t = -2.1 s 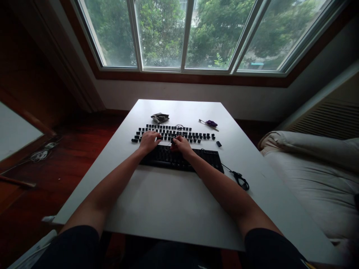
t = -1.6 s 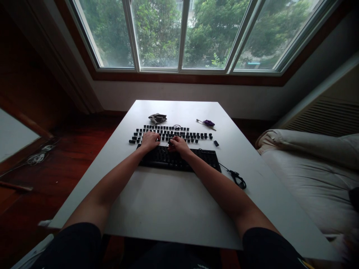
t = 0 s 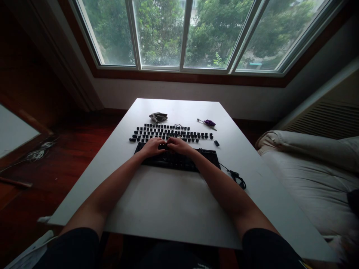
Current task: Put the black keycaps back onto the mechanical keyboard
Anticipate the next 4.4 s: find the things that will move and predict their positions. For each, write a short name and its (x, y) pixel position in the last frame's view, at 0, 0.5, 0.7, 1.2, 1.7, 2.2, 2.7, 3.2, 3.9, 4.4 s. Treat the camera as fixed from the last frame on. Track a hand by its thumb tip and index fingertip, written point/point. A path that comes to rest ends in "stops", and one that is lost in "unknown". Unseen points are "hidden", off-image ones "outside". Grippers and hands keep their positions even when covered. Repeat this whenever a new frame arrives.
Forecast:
keycap puller: (168, 143) (166, 145) (165, 145) (165, 147) (167, 146) (170, 141) (171, 138) (172, 138) (174, 140) (175, 140)
black keycap: hidden hidden hidden hidden hidden (167, 145) (168, 142) (168, 142) (163, 140) (164, 136)
left hand: (166, 150)/(166, 146) (164, 149)/(164, 147) (164, 148)/(165, 146) (165, 149)/(165, 146) (166, 149)/(165, 146) (165, 147)/(166, 145) (166, 146)/(168, 143) (166, 147)/(169, 142) (164, 143)/(165, 141) (165, 140)/(164, 138)
right hand: (168, 146)/(167, 146) (168, 151)/(165, 151) (168, 152)/(166, 152) (168, 156)/(165, 155) (166, 151)/(165, 151) (170, 140)/(170, 142) (172, 135)/(172, 137) (174, 134)/(173, 137) (173, 138)/(174, 140) (176, 137)/(175, 139)

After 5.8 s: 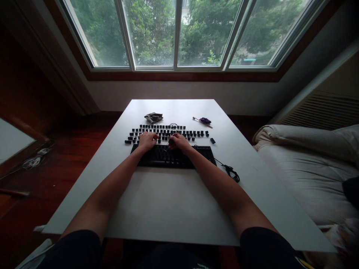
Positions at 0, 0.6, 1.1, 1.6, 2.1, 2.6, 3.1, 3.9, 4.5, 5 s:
keycap puller: (171, 139) (169, 139) (166, 140) (163, 144) (162, 147) (162, 149) (164, 150) (166, 139) stops
left hand: (155, 141)/(158, 139) (156, 140)/(158, 140) (161, 147)/(161, 146) (161, 148)/(161, 146) (161, 148)/(161, 146) (161, 148)/(161, 146) (161, 148)/(161, 146) (164, 147)/(165, 144) stops
right hand: (170, 137)/(170, 139) (168, 138)/(169, 138) (165, 144)/(165, 142) (163, 149)/(163, 148) (167, 156)/(163, 155) (165, 158)/(162, 157) (168, 154)/(165, 155) (167, 141)/(165, 140) (165, 137)/(166, 138) (168, 136)/(168, 137)

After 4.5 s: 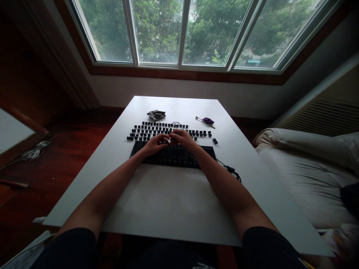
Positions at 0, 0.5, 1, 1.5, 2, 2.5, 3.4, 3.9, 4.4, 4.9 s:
black keycap: (169, 140) (168, 141) (159, 134) (161, 132) (165, 135) (166, 137) stops
left hand: (168, 145)/(169, 139) (167, 144)/(169, 141) (159, 137)/(161, 134) (160, 137)/(163, 132) (164, 138)/(167, 135) (165, 140)/(167, 138) (166, 139)/(166, 138) (160, 139)/(163, 137) stops
right hand: (170, 134)/(170, 136) (172, 134)/(172, 135) (175, 135)/(175, 136) (175, 136)/(176, 137) (175, 136)/(176, 137) (175, 136)/(176, 137) (175, 136)/(176, 137) (175, 137)/(176, 137) (176, 138)/(176, 135) (173, 143)/(172, 142)

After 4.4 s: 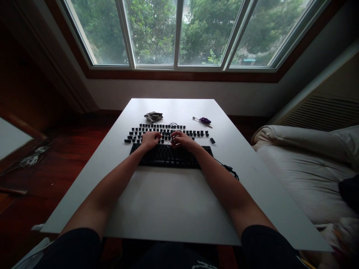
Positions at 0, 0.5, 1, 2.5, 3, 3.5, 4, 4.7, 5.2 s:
keycap puller: (173, 137) (169, 140) (168, 145) (168, 148) (170, 146) (172, 139) (172, 136) (175, 138) (180, 134)
black keycap: hidden hidden hidden hidden (168, 149) (170, 143) (170, 141) (171, 143) (161, 135)
left hand: (158, 139)/(161, 138) (159, 141)/(161, 140) (158, 140)/(160, 141) (166, 149)/(167, 148) (167, 150)/(167, 150) (168, 149)/(171, 146) (169, 147)/(171, 142) (170, 148)/(174, 145) (161, 138)/(162, 136)
right hand: (172, 140)/(173, 136) (169, 144)/(169, 143) (169, 153)/(168, 151) (171, 154)/(167, 155) (173, 149)/(169, 151) (173, 139)/(171, 140) (170, 134)/(170, 137) (174, 137)/(173, 139) (178, 135)/(176, 136)

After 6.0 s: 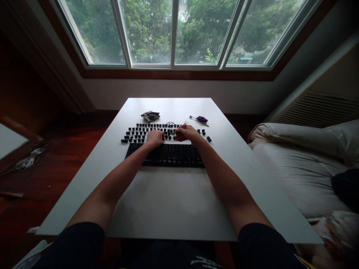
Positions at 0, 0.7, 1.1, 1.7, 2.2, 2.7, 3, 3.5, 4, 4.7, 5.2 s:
keycap puller: (178, 131) (172, 134) (169, 142) (168, 146) (168, 149) (170, 149) (171, 148) (172, 145) (171, 144) (173, 143) (177, 143)
black keycap: hidden hidden hidden hidden hidden hidden (168, 156) (168, 152) (168, 150) (169, 148) (162, 143)
left hand: (163, 141)/(164, 139) (163, 143)/(163, 143) (163, 150)/(164, 146) (163, 151)/(164, 147) (163, 151)/(164, 147) (166, 159)/(168, 156) (167, 160)/(168, 156) (168, 156)/(169, 153) (168, 154)/(167, 151) (166, 154)/(170, 150) (161, 147)/(164, 144)
right hand: (176, 131)/(175, 133) (170, 135)/(171, 133) (168, 145)/(168, 144) (168, 152)/(167, 151) (170, 155)/(168, 154) (171, 151)/(169, 152) (172, 148)/(172, 149) (172, 145)/(171, 146) (171, 142)/(172, 144) (172, 140)/(173, 143) (177, 136)/(177, 140)

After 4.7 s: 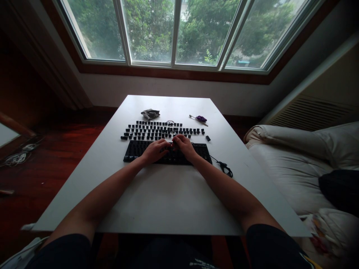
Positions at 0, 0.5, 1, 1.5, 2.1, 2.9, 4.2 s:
keycap puller: (174, 140) (178, 141) (179, 139) (178, 139) (178, 139) (184, 133) (182, 141)
black keycap: (171, 145) (164, 140) (167, 134) (168, 136) stops
left hand: (167, 151)/(171, 147) (162, 144)/(165, 141) (166, 138)/(168, 136) (167, 139)/(167, 137) (167, 137)/(167, 136) (174, 155)/(174, 153) (175, 157)/(175, 155)
right hand: (174, 137)/(174, 140) (178, 134)/(178, 138) (178, 134)/(178, 138) (178, 134)/(178, 138) (178, 135)/(178, 137) (180, 135)/(181, 132) (179, 142)/(180, 142)

